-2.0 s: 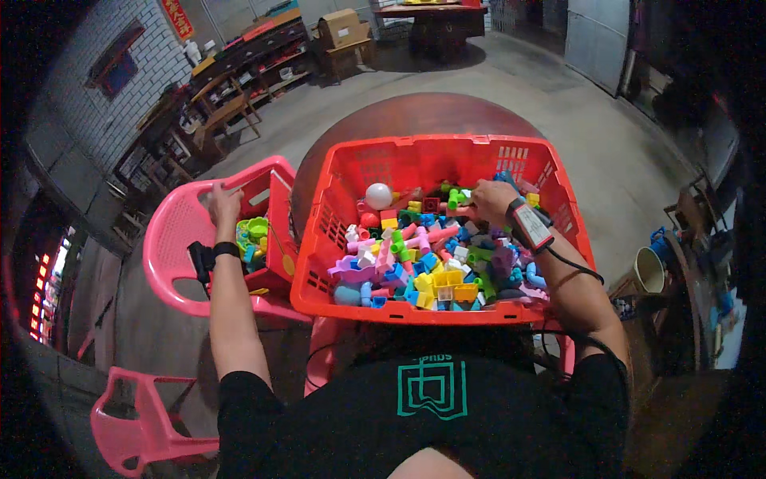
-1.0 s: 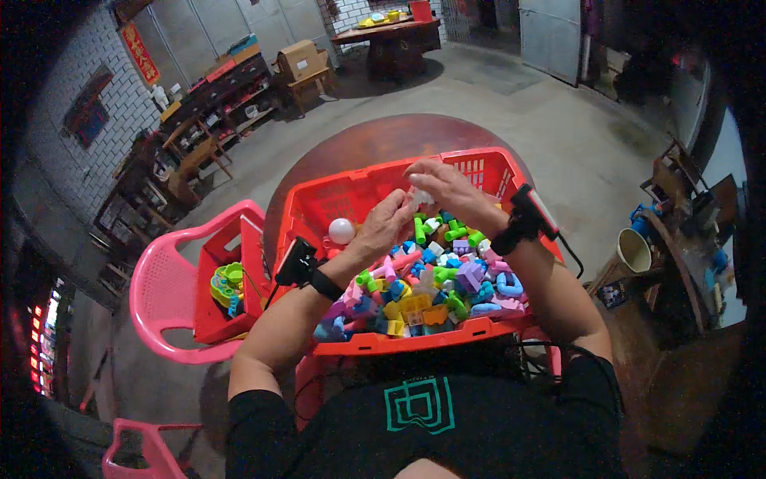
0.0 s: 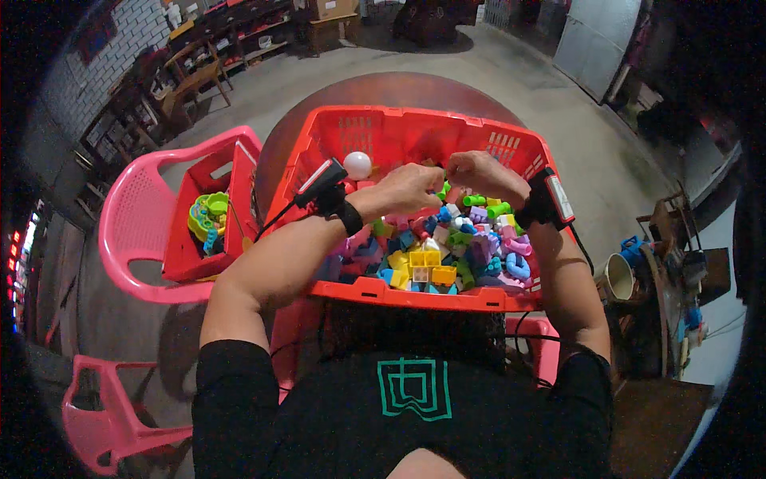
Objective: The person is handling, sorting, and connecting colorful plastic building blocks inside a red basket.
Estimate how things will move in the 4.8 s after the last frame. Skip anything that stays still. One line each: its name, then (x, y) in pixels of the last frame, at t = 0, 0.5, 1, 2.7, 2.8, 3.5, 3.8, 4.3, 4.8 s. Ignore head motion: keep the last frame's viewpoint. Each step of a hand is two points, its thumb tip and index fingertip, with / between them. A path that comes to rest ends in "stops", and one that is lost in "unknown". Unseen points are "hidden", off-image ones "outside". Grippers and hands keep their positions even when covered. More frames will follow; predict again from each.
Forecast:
pink tube block: hidden hidden hidden hidden hidden (438, 168) (431, 156) (419, 138) hidden
left hand: (441, 203)/(437, 188) (459, 318)/(475, 288) (470, 331)/(490, 294) (448, 173)/(453, 162) (450, 173)/(453, 161) (452, 186)/(443, 189) (460, 166)/(453, 183) (427, 156)/(432, 150) (462, 177)/(460, 171)
right hand: (453, 182)/(451, 176) (451, 185)/(450, 180) (444, 205)/(439, 202) (441, 149)/(445, 153) (441, 153)/(445, 155) (447, 162)/(454, 166) (457, 159)/(465, 161) (468, 168)/(464, 156) (442, 144)/(441, 143)

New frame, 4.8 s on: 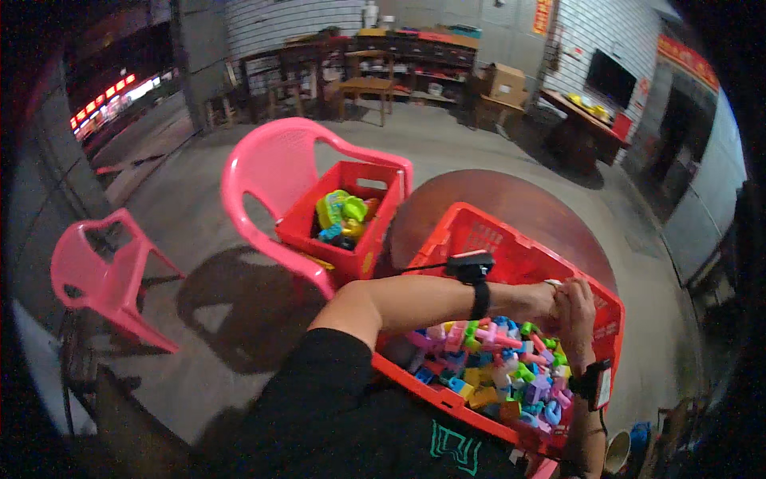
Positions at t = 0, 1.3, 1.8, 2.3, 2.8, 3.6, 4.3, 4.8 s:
pink tube block: hidden hidden hidden (570, 306) (558, 291) (562, 297) (562, 287) (562, 288)
left hand: (560, 327)/(561, 321) (579, 312)/(581, 301) (582, 307)/(578, 304) (561, 320)/(571, 311) (559, 293)/(558, 290) (562, 305)/(565, 289) (567, 282)/(565, 280) (561, 307)/(553, 297)
right hand: (562, 295)/(562, 294) (590, 290)/(584, 289) (592, 299)/(592, 288) (571, 300)/(570, 302) (575, 301)/(566, 293) (576, 290)/(566, 294) (576, 293)/(570, 287) (565, 296)/(568, 285)

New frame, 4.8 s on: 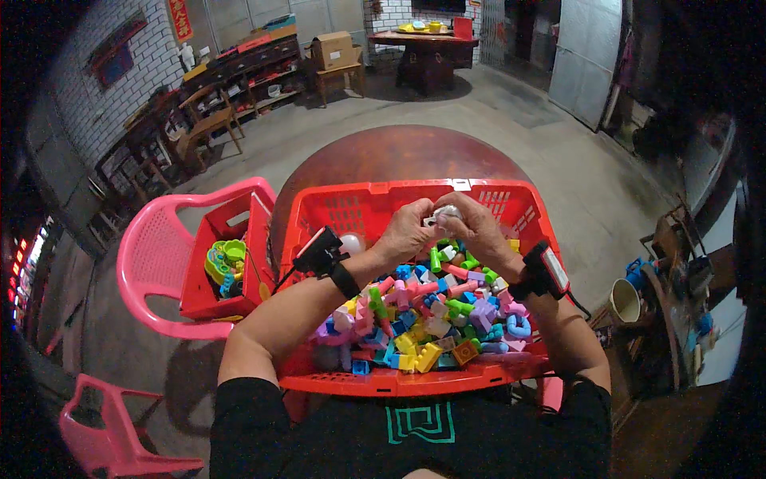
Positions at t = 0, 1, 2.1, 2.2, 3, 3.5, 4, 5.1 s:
pink tube block: (438, 210) (439, 213) (438, 215) (442, 222) (419, 210) hidden hidden hidden
crumpled white wipe: (445, 214) (461, 202) (463, 200) (458, 206) (446, 225) (440, 236) (473, 204) hidden
joined green pipe blocks: hidden hidden hidden hidden hidden (434, 248) (460, 258) (444, 294)
left hand: (451, 227)/(438, 222) (444, 205)/(442, 209) (432, 201)/(442, 215) (439, 211)/(449, 226) (420, 207)/(423, 194) (419, 202)/(418, 195) (443, 234)/(445, 219) (234, 214)/(223, 201)
right hand: (445, 215)/(444, 203) (454, 204)/(453, 207) (469, 194)/(457, 196) (458, 203)/(451, 208) (450, 269)/(426, 249) (448, 235)/(445, 220) (465, 210)/(460, 207) (455, 286)/(457, 273)

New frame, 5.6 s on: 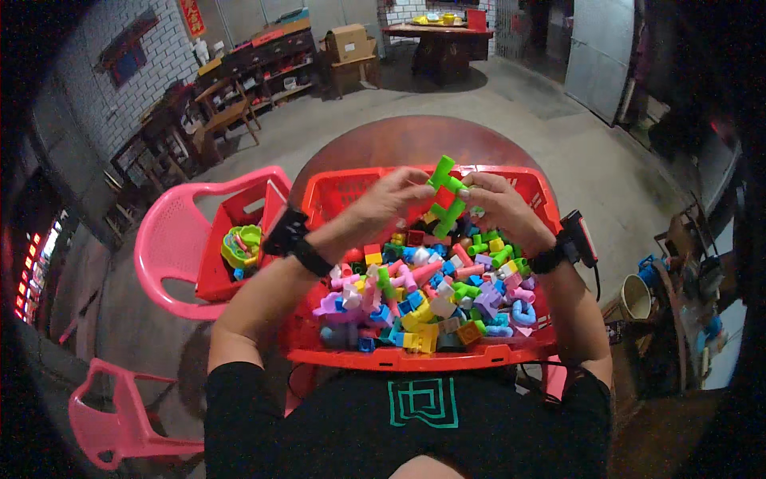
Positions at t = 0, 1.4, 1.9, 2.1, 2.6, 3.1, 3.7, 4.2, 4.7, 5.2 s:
crumpled white wipe: hidden hidden (476, 193) (474, 197) (471, 205) (468, 212) (510, 179) (475, 192) (452, 214) (464, 202)
green T-shaped pipe block: (443, 174) (398, 158) (432, 192) (434, 199) (440, 216) (446, 232) (440, 244) (424, 196) (438, 218) (452, 219)
joined green pipe blocks: (449, 212) (449, 237) (452, 244) (452, 244) (452, 244) (453, 213) (489, 181) (464, 241) stops
left hand: (426, 185)/(428, 177) (417, 160)/(418, 165) (439, 203)/(442, 194) (440, 212)/(441, 201) (447, 230)/(439, 212) (453, 244)/(447, 231) (447, 255)/(446, 253) (430, 181)/(438, 192) (457, 224)/(455, 208) (457, 228)/(456, 185)
right hand: (462, 194)/(459, 197) (456, 231)/(453, 227) (472, 201)/(466, 194) (465, 208)/(463, 204) (470, 241)/(471, 226) (448, 224)/(456, 218) (486, 196)/(487, 185) (472, 199)/(463, 188) (456, 215)/(453, 205) (459, 209)/(460, 198)

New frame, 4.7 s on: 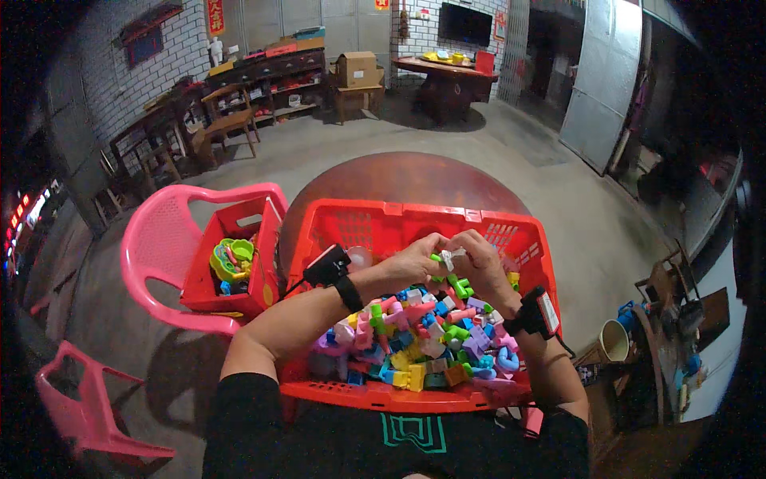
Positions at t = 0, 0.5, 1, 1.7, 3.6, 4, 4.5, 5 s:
crumpled white wipe: (450, 257) (462, 246) (470, 255) (469, 248) (445, 264) (470, 254) (462, 258) (454, 261)
green T-shaped pipe block: (437, 260) (449, 262) (455, 251) (460, 280) hidden hidden (449, 269) (442, 274)
left hand: (455, 268)/(454, 251) (453, 271)/(458, 230) (459, 260)/(465, 255) (458, 280)/(465, 268) (450, 276)/(447, 259) (450, 275)/(458, 265) (452, 263)/(447, 253) (450, 251)/(445, 251)
right hand: (454, 258)/(452, 249) (457, 252)/(458, 242) (475, 257)/(473, 246) (466, 253)/(465, 253) (457, 269)/(457, 254) (465, 254)/(458, 253) (459, 261)/(452, 257) (460, 268)/(453, 260)

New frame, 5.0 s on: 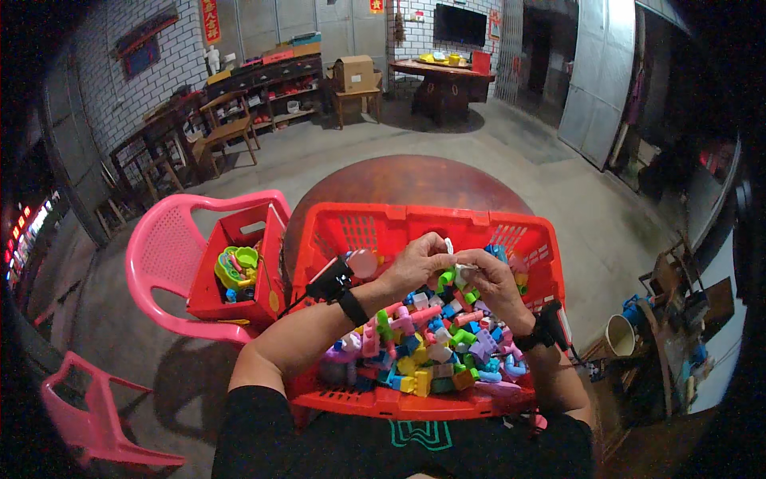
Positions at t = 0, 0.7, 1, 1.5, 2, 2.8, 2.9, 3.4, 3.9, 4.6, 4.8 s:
crumpled white wipe: (458, 266) (475, 260) (483, 257) (479, 264) (477, 261) (475, 257) (470, 267) (469, 269) (468, 271) (471, 300) (478, 261)
green T-shaped pipe block: (446, 279) (468, 285) (466, 263) (466, 263) (472, 288) (466, 268) (465, 270) (462, 279) (452, 278) (460, 260) (462, 264)
left hand: (454, 257)/(449, 256) (461, 286)/(471, 275) (463, 274)/(459, 264) (457, 265)/(458, 259) (457, 295)/(469, 288) (460, 273)/(456, 265) (462, 280)/(460, 272) (464, 289)/(463, 269) (456, 256)/(456, 263) (457, 294)/(470, 288) (461, 281)/(468, 269)
right hand: (465, 273)/(457, 265) (463, 266)/(455, 270) (478, 258)/(478, 252) (481, 257)/(471, 257) (469, 268)/(461, 269) (474, 261)/(471, 261) (464, 267)/(467, 258) (475, 266)/(466, 271) (463, 272)/(461, 263) (460, 275)/(455, 274) (479, 257)/(471, 259)

